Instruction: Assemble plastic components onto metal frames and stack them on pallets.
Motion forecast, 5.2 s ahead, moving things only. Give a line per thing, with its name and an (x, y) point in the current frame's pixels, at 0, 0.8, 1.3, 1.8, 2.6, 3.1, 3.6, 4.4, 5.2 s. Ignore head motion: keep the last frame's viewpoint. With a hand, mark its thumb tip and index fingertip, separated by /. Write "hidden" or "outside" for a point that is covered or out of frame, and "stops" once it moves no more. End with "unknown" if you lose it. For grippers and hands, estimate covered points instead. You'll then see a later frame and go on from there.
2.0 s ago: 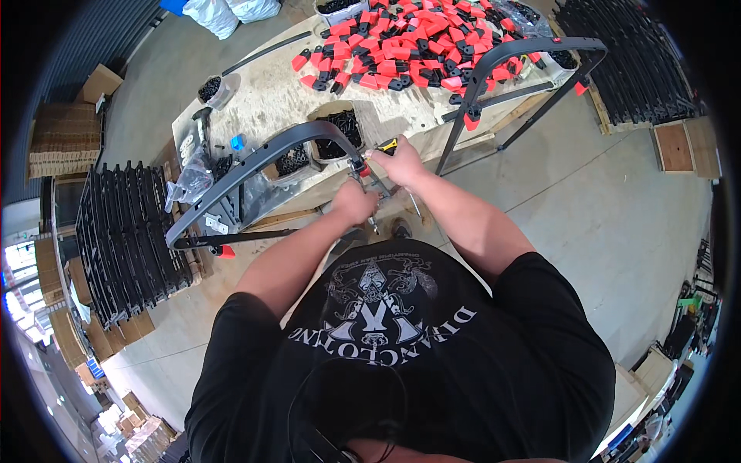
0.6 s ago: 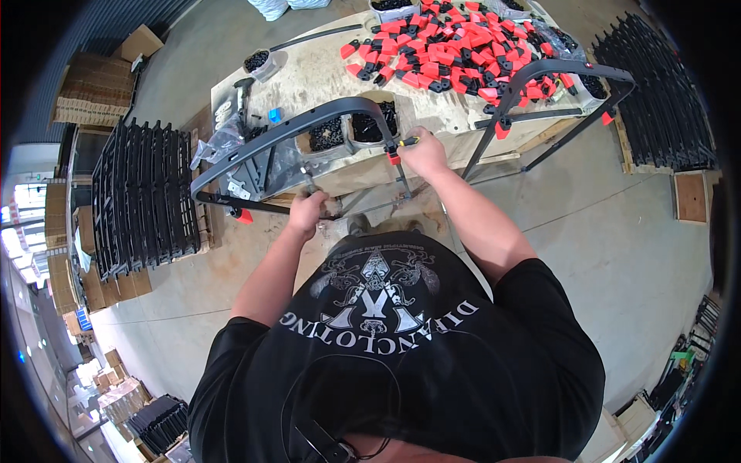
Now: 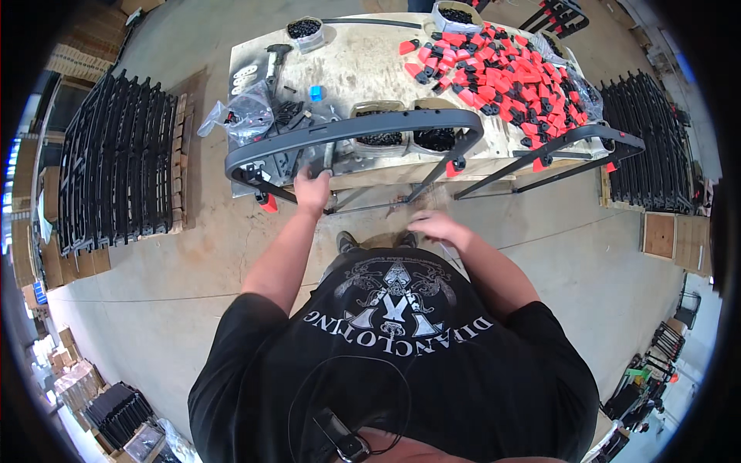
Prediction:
black metal frame with red latches: (353, 127) (350, 127) (362, 127) (359, 135) (364, 134) (365, 143) (360, 157) (360, 140) (359, 135)
yellow and black T-handle wrench: (440, 237) (329, 125) stops
left hand: (321, 173)/(308, 165) (276, 214)/(272, 206) (280, 189)/(278, 195) (276, 196)/(276, 205) (277, 200)/(270, 204) (277, 203)/(268, 210) (279, 213)/(269, 210) (287, 194)/(281, 186) (280, 199)/(274, 188)
right hand: (409, 228)/(410, 224) (382, 196)/(389, 193) (448, 163)/(461, 164) (447, 162)/(458, 161) (462, 169)/(456, 171) (473, 163)/(470, 178) (454, 176)/(464, 186) (461, 183)/(472, 188) (437, 172)/(462, 166)

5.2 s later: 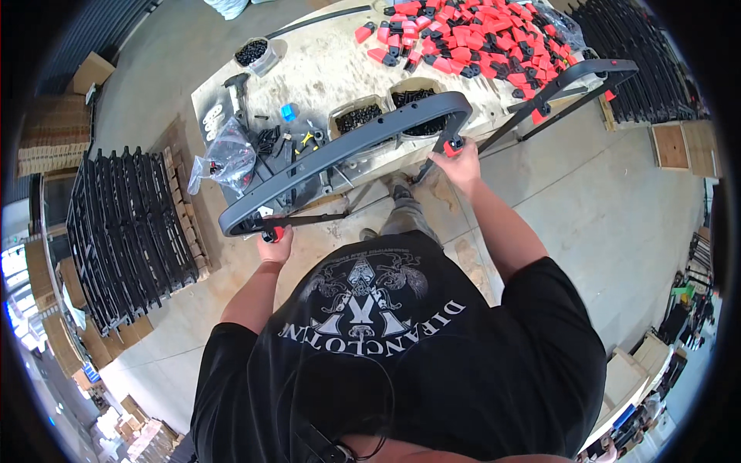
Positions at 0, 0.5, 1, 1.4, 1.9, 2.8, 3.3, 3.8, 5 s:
black metal frame with red latches: (345, 148) (322, 169) (298, 177) stops
small red and black switch: hidden hidden hidden hidden (236, 165) (215, 169) (233, 185) (292, 170) (298, 167)
left hand: (290, 229)/(280, 220) (294, 246)/(279, 235) (217, 166)/(215, 161) (247, 170)/(242, 158) (242, 173)/(234, 165) (217, 178)/(212, 176) (241, 190)/(234, 183) (300, 184)/(293, 170) (294, 180)/(293, 166)
right hand: (437, 158)/(460, 143) (248, 61)/(264, 49) (288, 116)/(295, 104) (292, 118)/(300, 108) unknown

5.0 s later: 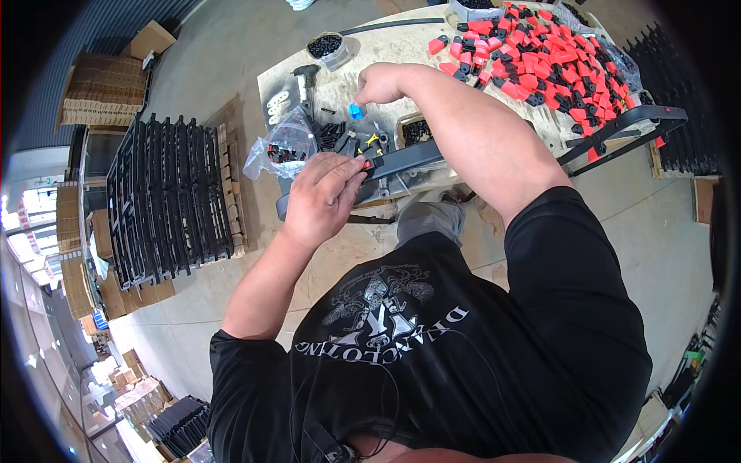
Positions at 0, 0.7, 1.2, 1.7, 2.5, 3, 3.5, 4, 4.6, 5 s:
black metal frame with red latches: (401, 160) (401, 160) (401, 160) (401, 160) (412, 182) (433, 222) (535, 187) (624, 146) (623, 100) (618, 127)
small red and black switch: (367, 166) hidden hidden (370, 168) (386, 189) (397, 227) (501, 187) (613, 139) (611, 92) (605, 110)
left hand: (360, 178)/(362, 163) (407, 157)/(411, 122) (438, 171)/(417, 141) (387, 138)/(372, 111) (370, 203)/(359, 194) (322, 240)/(324, 246) (462, 186)/(452, 213) (634, 152)/(622, 163) (637, 121)/(626, 122) (455, 232)/(444, 236)
right hand: (359, 106)/(366, 94) (352, 86)/(360, 75) (352, 94)/(359, 83) (362, 98)/(371, 89) (373, 107)/(383, 96) (405, 147)/(405, 135) (631, 176)/(622, 180) (712, 192)/(707, 184) (593, 303)/(589, 309) (593, 252)/(591, 254)

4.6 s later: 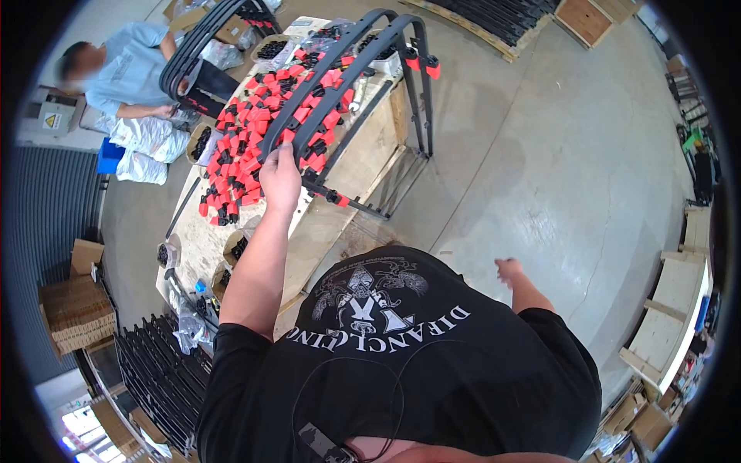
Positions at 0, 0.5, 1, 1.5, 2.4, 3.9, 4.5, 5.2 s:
black metal frame with red latches: (345, 81) (177, 370) stops
small red and black switch: (337, 83) (355, 99) hidden hidden hidden hidden hidden hidden
bare black metal frame: hidden hidden hidden hidden (153, 429) (158, 448) (152, 455) (141, 451)
left hand: (287, 146)/(293, 151) (311, 311)/(310, 317) (345, 359)/(351, 359) (305, 391)/(309, 391) (303, 418)/(305, 414) (221, 443)/(224, 443) (185, 440)/(181, 438) (163, 427)/(165, 427)
right hand: (496, 262)/(499, 268) (449, 225)/(454, 225) (389, 214)/(397, 215) (264, 326)/(267, 317) (213, 381)/(214, 379) (184, 422)/(186, 421) (155, 421)/(157, 421) (140, 439)/(143, 439)

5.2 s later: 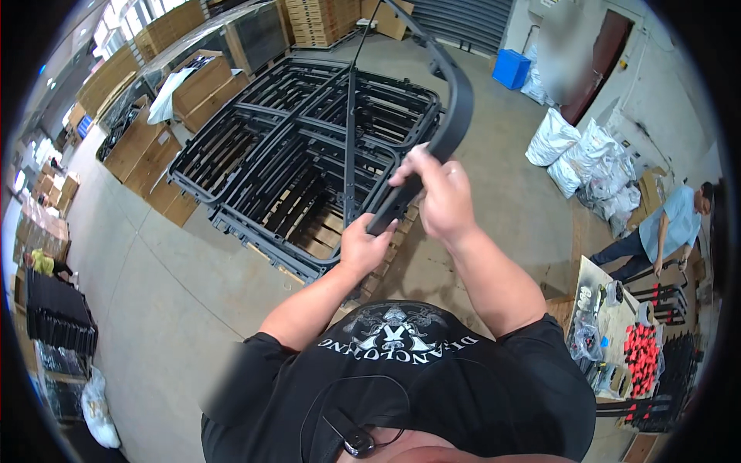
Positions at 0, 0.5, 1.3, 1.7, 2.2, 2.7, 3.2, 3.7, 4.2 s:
bare black metal frame: (399, 127) (326, 119) (472, 204) (575, 292) (577, 331) (589, 339) (590, 319) (591, 310) (589, 321)
left hand: (394, 225)/(382, 226) (367, 248)/(358, 244) (443, 309)/(449, 296) (448, 309)/(455, 291) (370, 307)/(370, 309) (337, 303)/(332, 304) (349, 308)/(342, 309) (354, 305)/(348, 306) (375, 328)/(369, 328)
right hand: (426, 143)/(414, 153) (346, 107)/(353, 119) (552, 262)/(551, 282) (624, 285)/(620, 304) (589, 303)/(588, 321) (610, 300)/(607, 318) (605, 303)/(612, 306) (608, 330)/(611, 341) (609, 352)/(617, 359)

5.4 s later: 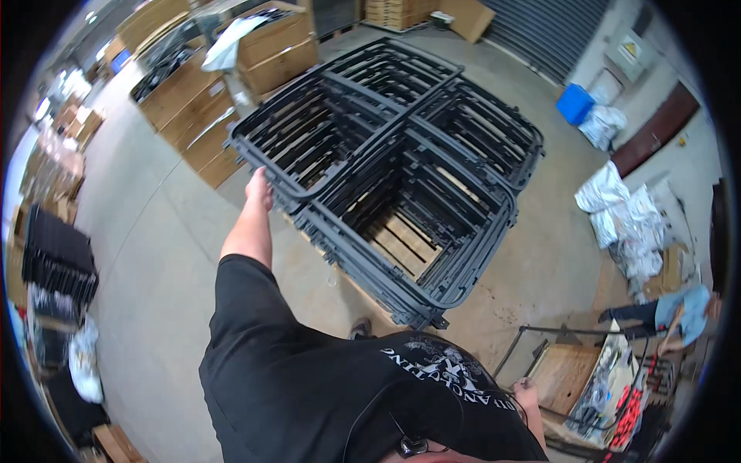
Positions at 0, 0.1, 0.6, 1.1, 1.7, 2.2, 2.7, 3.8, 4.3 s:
bare black metal frame: (347, 110) (346, 106) (362, 91) (440, 136) (471, 147) (507, 154) (645, 285) (554, 409) (564, 389)
left hand: (265, 168)/(267, 174) (261, 159)/(267, 162) (307, 108)/(313, 116) (462, 188)/(467, 193) (380, 163)/(380, 176) (438, 248)/(435, 251) (530, 331)/(526, 326) (494, 332)/(494, 334) (483, 335)/(482, 337)
right hand: (515, 383)/(517, 384) (505, 394)/(508, 394) (499, 385)/(503, 386) (507, 218)/(493, 219) (541, 191)/(544, 199) (581, 242)/(578, 254) unknown

